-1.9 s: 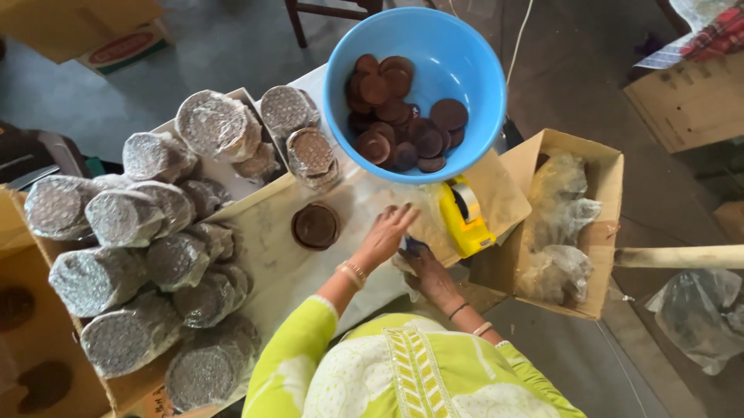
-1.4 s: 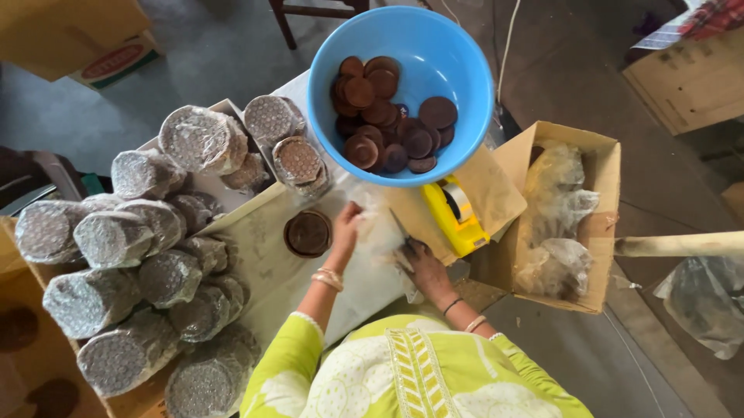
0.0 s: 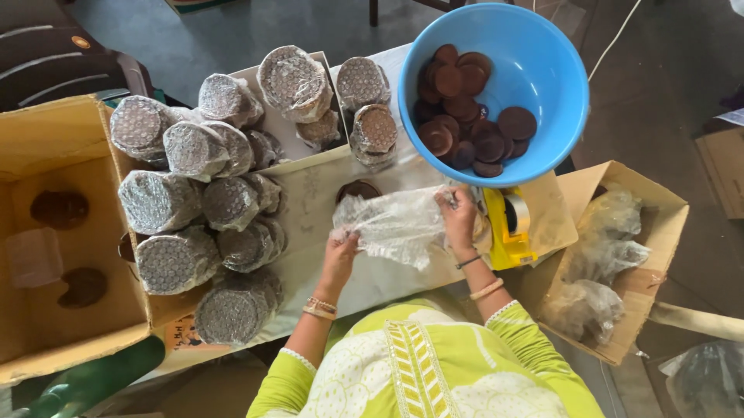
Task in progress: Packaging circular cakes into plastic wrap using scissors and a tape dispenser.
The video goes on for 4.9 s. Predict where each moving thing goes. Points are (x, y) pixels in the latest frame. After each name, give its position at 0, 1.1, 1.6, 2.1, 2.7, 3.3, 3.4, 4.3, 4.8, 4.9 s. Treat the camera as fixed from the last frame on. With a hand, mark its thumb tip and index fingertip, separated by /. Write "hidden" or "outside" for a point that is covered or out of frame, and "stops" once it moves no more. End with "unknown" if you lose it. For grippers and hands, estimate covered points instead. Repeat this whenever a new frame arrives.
small bubble wrap sheet: (393, 223) (390, 218) (385, 217) (398, 228) (469, 244) (563, 254) (587, 261) (697, 293) stops
crumpled bundle of plastic wrap: (584, 310) (584, 310) (584, 310) (584, 310) (584, 310) (584, 310) (584, 310) (563, 324) (537, 309) (539, 308)
left hand: (355, 235)/(355, 233) (355, 222)/(364, 225) (347, 219)/(350, 224) (344, 222)/(347, 226) (407, 260)/(410, 234) (401, 230)/(402, 219) (407, 230)/(412, 216) (406, 237)/(414, 209) (380, 257)/(390, 250) (377, 258)/(388, 251)
right hand: (436, 194)/(442, 194) (430, 199)/(428, 202) (420, 195)/(422, 195) (426, 226)/(422, 214) (447, 246)/(441, 237) (506, 286)/(506, 279) (526, 301)/(533, 294) (564, 330)/(584, 331) (510, 321)/(512, 313) (515, 313)/(517, 310)

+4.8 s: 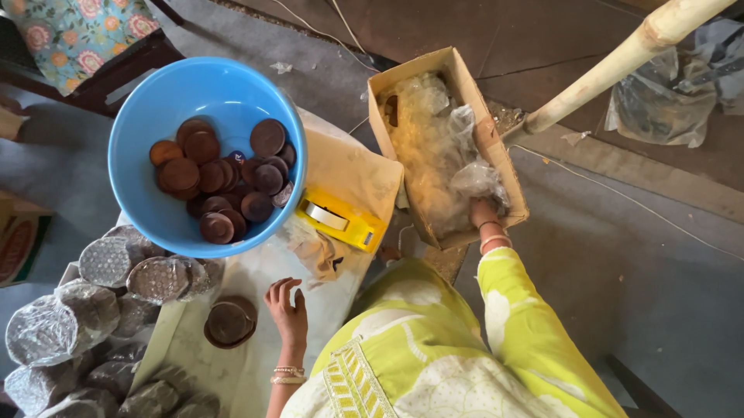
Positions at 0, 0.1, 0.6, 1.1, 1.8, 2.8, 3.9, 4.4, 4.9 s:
crumpled bundle of plastic wrap: (478, 183) (476, 182) (478, 192) (476, 187) (466, 182) (475, 180) (463, 202) (458, 193) (464, 194)
left hand: (299, 293)/(298, 283) (297, 297)/(298, 285) (296, 300)/(301, 291) (296, 301)/(301, 293) (301, 308)/(307, 300) (355, 286)/(361, 283) (340, 306)/(344, 302) (343, 304)/(346, 297) (343, 300)/(345, 296)
right hand: (474, 208)/(471, 200) (469, 201)/(469, 196) (439, 204)/(445, 195) (449, 202)/(444, 170) (468, 196)/(467, 180) (483, 198)/(484, 187) (473, 210)/(476, 192) (466, 194)/(477, 184) (483, 189)/(482, 179)

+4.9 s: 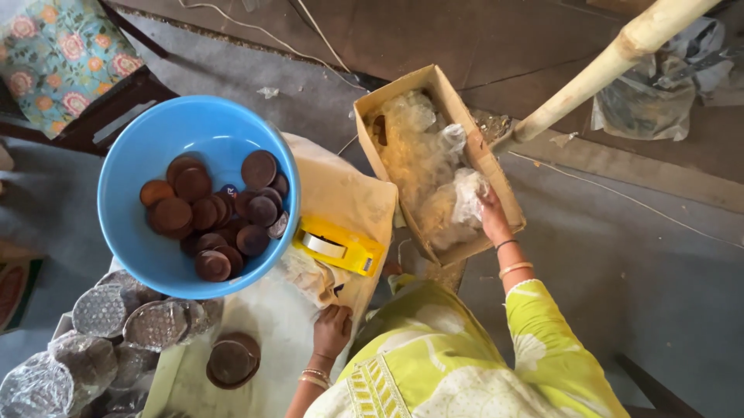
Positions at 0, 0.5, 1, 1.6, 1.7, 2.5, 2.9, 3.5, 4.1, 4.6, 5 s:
large bubble wrap sheet: hidden hidden hidden (447, 186) (454, 185) (446, 226) (446, 225) (416, 225) (402, 240) (355, 257) (288, 308)
crumpled bundle of plastic wrap: (458, 202) (455, 212) (465, 208) (475, 212) (475, 212) (475, 212) (475, 212) (469, 193) stops
left hand: (346, 317)/(348, 312) (342, 314)/(345, 311) (341, 314)/(344, 309) (341, 313)/(342, 310) (344, 312)/(346, 309) (442, 249)/(438, 217) (430, 251)/(441, 244) (395, 240)/(392, 230) (374, 245)/(369, 237) (315, 274)/(308, 268) (253, 337)/(244, 334)
right hand: (476, 193)/(475, 184) (478, 217)/(479, 210) (446, 194)/(449, 184) (459, 194)/(463, 184) (464, 195)/(467, 189) (460, 222)/(455, 215) (451, 212)/(454, 211) (471, 211)/(469, 206) (438, 232)/(437, 224) (439, 222)/(438, 217) (452, 207)/(452, 203)

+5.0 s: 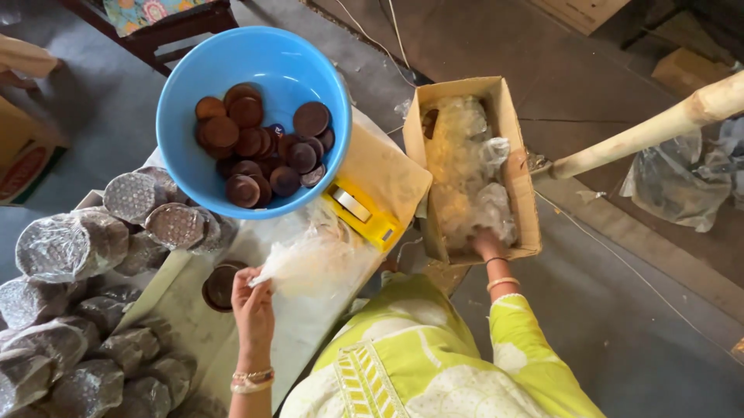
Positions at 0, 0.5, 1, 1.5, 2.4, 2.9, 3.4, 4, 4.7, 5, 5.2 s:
large bubble wrap sheet: (305, 265) (296, 284) (293, 271) (292, 279) (269, 276) (284, 272) (302, 269) (284, 267) (292, 270) stops
left hand: (264, 280)/(257, 274) (256, 304)/(247, 298) (254, 301)/(244, 293) (274, 287)/(262, 280) (220, 310)/(216, 308) (253, 290)/(249, 291) (259, 296)/(252, 290) (199, 290)/(192, 291) (304, 308)/(270, 290) (295, 314)/(270, 304) (297, 309)/(282, 302)
right hand: (477, 227)/(477, 224) (455, 224)/(451, 220) (492, 197)/(491, 194) (313, 279)/(299, 249) (293, 232)/(288, 222) (299, 233)/(298, 224) (317, 224)/(314, 221) (321, 203)/(327, 198) (326, 272)/(305, 243) (333, 253)/(309, 226) (334, 283)/(312, 266)

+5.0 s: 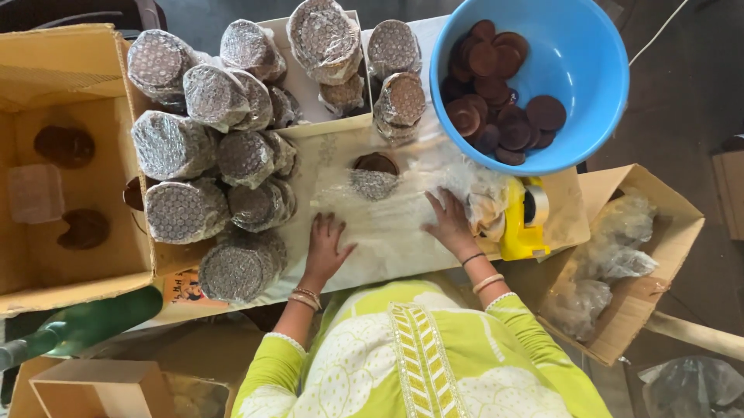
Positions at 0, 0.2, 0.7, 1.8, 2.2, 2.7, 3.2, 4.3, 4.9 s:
large bubble wrap sheet: (387, 216) (389, 217) (395, 228) (409, 237) (413, 237) (414, 236) (408, 241) (409, 234) (407, 235)
left hand: (356, 247)/(343, 223) (365, 245)/(357, 230) (342, 260)/(342, 251) (406, 266)/(409, 233) (407, 262)/(410, 230) (408, 262)/(412, 229) (411, 263)/(413, 229) (401, 259)/(402, 226) (398, 245)/(400, 220)
right hand: (423, 227)/(428, 192) (410, 251)/(410, 224) (446, 243)/(447, 235) (442, 179)/(445, 178) (447, 210)/(448, 193) (468, 196)/(477, 191) (555, 181)/(553, 179) (595, 272)/(597, 270) (521, 264)/(520, 263)

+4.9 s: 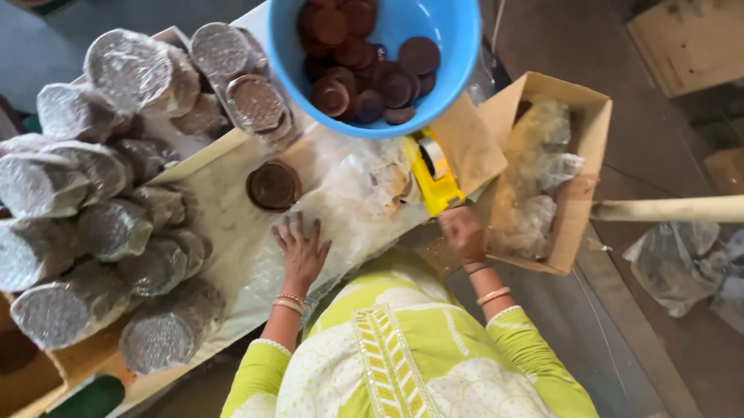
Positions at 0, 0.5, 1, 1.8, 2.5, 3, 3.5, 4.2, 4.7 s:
large bubble wrap sheet: (334, 230) (325, 226) (321, 223) (310, 228) (289, 243) (297, 243) (311, 237) (325, 227) (325, 226)
left hand: (330, 243)/(321, 219) (318, 240)/(304, 214) (326, 232)/(313, 212) (305, 218)/(290, 201) (282, 229)/(292, 212) (298, 231)/(299, 219) (285, 224)/(312, 224) (329, 226)/(329, 211) (347, 228)/(328, 202)
right hand: (444, 218)/(444, 217) (388, 192)/(381, 179) (403, 186)/(392, 173) (388, 211)/(388, 199) (311, 253)/(297, 235) (317, 229)/(311, 213) (337, 196)/(332, 190) (369, 197)/(361, 190) (360, 210)/(351, 199)

